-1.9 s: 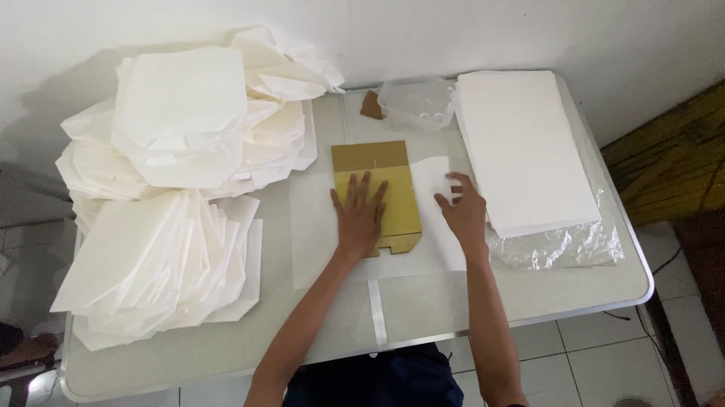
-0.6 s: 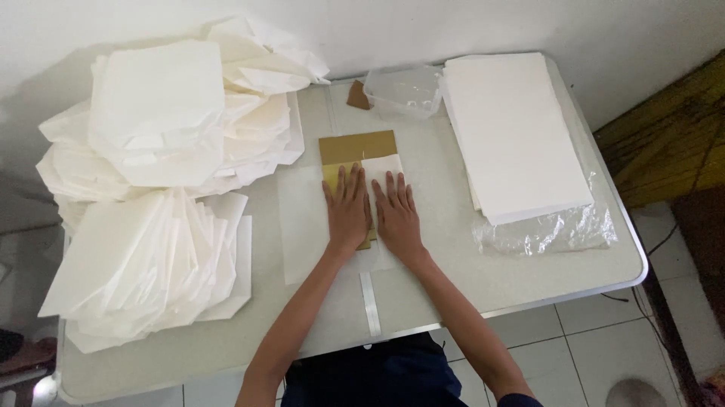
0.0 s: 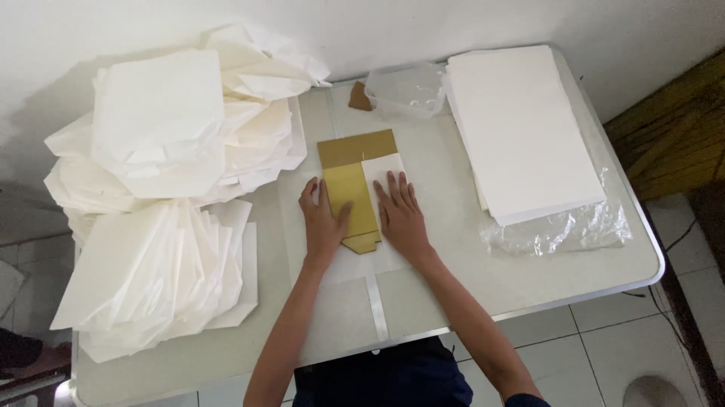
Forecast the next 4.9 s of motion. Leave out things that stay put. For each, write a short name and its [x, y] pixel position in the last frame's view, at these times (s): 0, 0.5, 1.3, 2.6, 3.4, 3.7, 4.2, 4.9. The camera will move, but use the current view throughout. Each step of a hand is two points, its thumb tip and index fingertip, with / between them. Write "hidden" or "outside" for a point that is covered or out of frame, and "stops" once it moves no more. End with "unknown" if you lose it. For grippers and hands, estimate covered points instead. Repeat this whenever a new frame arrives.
left hand: [350, 202]/[324, 179] [351, 199]/[327, 178] [385, 179]/[407, 159] [326, 193]/[321, 166] [341, 195]/[330, 170] [356, 205]/[341, 173] [358, 206]/[341, 176] [402, 172]/[403, 169]
right hand: [382, 204]/[373, 183] [380, 202]/[368, 178] [377, 206]/[372, 179] [381, 214]/[382, 189] [382, 219]/[376, 192] [379, 221]/[372, 194] [385, 222]/[370, 199] [381, 225]/[372, 202]

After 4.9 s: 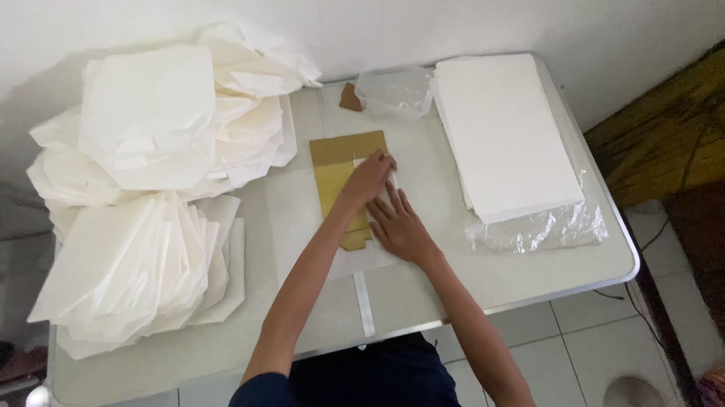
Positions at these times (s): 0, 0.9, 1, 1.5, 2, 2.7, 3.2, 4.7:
left hand: [392, 172]/[392, 169] [409, 167]/[383, 143] [404, 165]/[384, 148] [403, 184]/[389, 158] [410, 187]/[391, 157] [409, 202]/[391, 179] [426, 244]/[403, 219] [330, 221]/[303, 173]
right hand: [371, 223]/[362, 200] [389, 273]/[402, 242] [392, 276]/[404, 244] [394, 274]/[405, 246] [422, 214]/[419, 206] [389, 174]/[399, 160] [388, 172]/[400, 151] [389, 190]/[376, 174]

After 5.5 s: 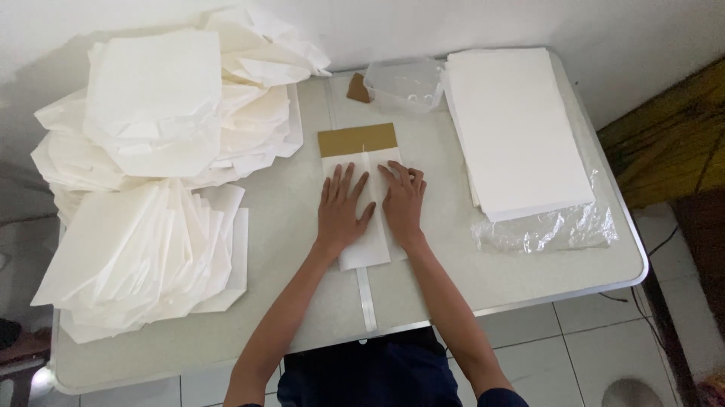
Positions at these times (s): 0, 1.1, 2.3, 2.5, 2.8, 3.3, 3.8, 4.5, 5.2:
left hand: [375, 201]/[368, 174] [375, 205]/[368, 174] [355, 205]/[348, 179] [366, 208]/[350, 177] [350, 225]/[338, 195] [353, 235]/[352, 217] [357, 232]/[359, 219] [357, 228]/[363, 218] [357, 216]/[361, 217]
right hand: [396, 186]/[380, 171] [382, 190]/[383, 167] [350, 225]/[363, 184] [352, 223]/[364, 184] [350, 220]/[364, 183] [378, 204]/[373, 181] [403, 263]/[388, 227] [410, 254]/[382, 225] [383, 212]/[382, 209]

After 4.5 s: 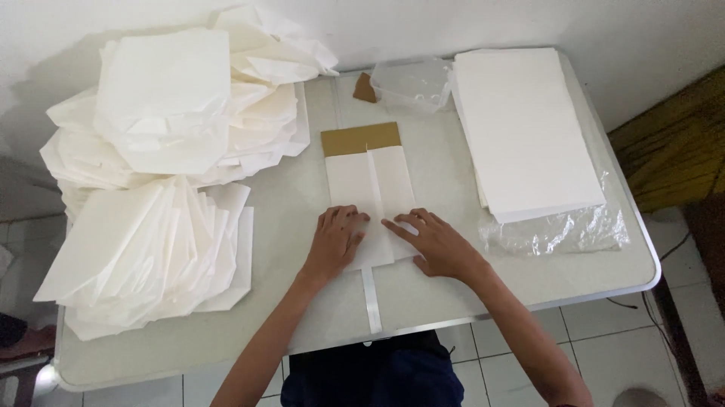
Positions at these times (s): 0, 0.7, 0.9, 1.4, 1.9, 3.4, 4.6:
left hand: [362, 230]/[368, 221] [363, 219]/[366, 219] [369, 222]/[366, 212] [366, 214]/[360, 209] [368, 212]/[363, 210] [348, 207]/[347, 182] [355, 211]/[352, 199]
right hand: [415, 257]/[387, 228] [389, 215]/[387, 212] [385, 213]/[385, 199] [401, 216]/[399, 199] [395, 215]/[395, 203] [397, 211]/[398, 205] [391, 204]/[393, 199]

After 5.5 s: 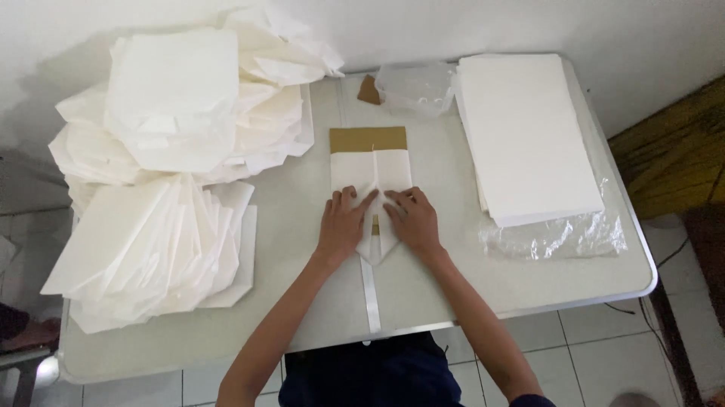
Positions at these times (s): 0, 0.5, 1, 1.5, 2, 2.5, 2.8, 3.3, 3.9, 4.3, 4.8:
left hand: [362, 212]/[376, 193] [380, 191]/[371, 164] [379, 187]/[367, 165] [380, 185]/[364, 161] [372, 178]/[367, 169] [373, 187]/[372, 168] [380, 187]/[380, 180] [381, 189]/[377, 187] [377, 198]/[379, 183] [382, 193]/[377, 187] [375, 201]/[377, 201]
right hand: [388, 204]/[388, 193] [381, 203]/[391, 190] [383, 221]/[383, 215] [363, 294]/[365, 260] [381, 215]/[378, 212] [360, 232]/[363, 209] [359, 232]/[364, 211] [352, 234]/[364, 210] [348, 237]/[364, 207] [350, 235]/[363, 207] [380, 226]/[376, 218]

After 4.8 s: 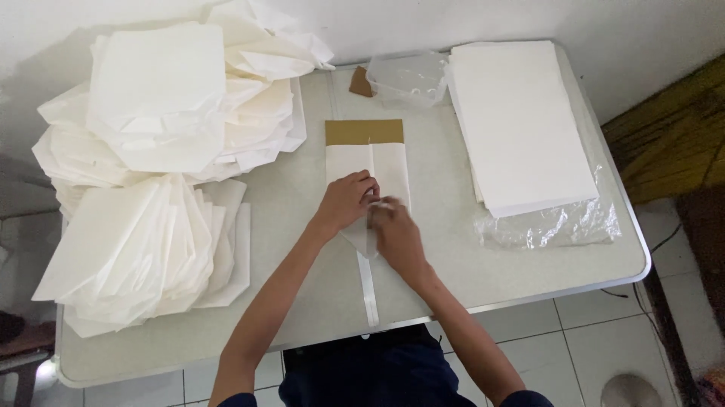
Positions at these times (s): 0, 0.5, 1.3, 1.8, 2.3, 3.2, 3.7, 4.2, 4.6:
yellow-brown cardboard template: [365, 132] [361, 137] [350, 137] [358, 131] stops
left hand: [372, 197]/[374, 197] [370, 223]/[373, 220] [369, 221]/[369, 210] [359, 217]/[361, 212] [375, 268]/[362, 240] [370, 242]/[364, 236] [365, 224]/[362, 222] [364, 220]/[357, 220] [365, 216]/[357, 217]
right hand: [377, 222]/[373, 213] [392, 216]/[384, 201] [381, 210]/[387, 204] [376, 210]/[377, 205] [376, 255]/[377, 223] [375, 254]/[375, 236] [375, 231]/[378, 222] [375, 227]/[376, 216] [375, 222]/[376, 214]

